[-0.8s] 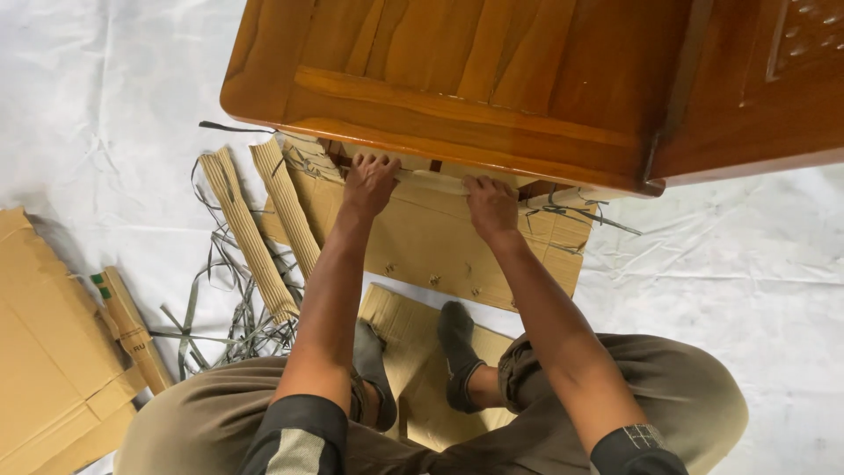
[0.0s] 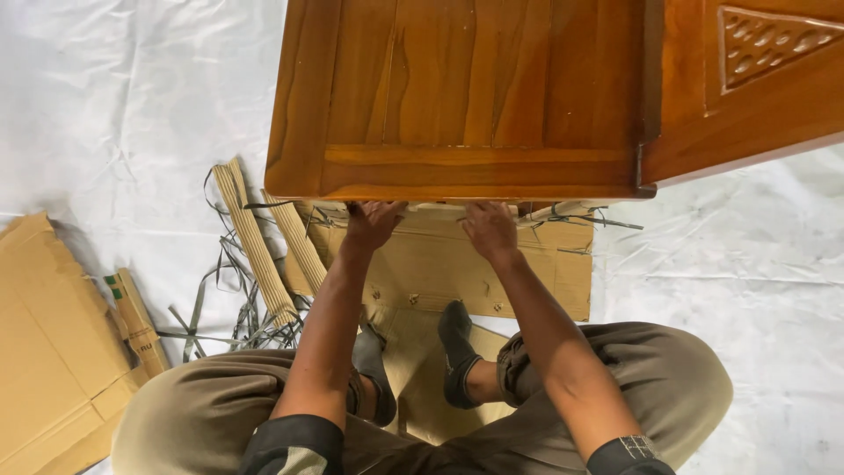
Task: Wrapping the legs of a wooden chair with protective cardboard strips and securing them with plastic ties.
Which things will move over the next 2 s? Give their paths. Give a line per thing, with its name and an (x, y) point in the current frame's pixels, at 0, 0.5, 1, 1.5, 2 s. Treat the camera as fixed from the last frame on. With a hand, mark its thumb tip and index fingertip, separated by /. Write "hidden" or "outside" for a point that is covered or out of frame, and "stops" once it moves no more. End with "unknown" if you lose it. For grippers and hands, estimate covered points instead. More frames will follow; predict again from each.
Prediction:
folded cardboard strip: (433, 211) (430, 211) (430, 213) (418, 201) (418, 201)
left hand: (398, 220)/(399, 210) (393, 221)/(406, 204) (396, 221)/(404, 193) (375, 270)/(379, 257) (302, 296)/(304, 290)
right hand: (465, 222)/(465, 211) (460, 220)/(459, 206) (453, 227)/(459, 196) (406, 248)/(402, 227) (328, 285)/(329, 279)

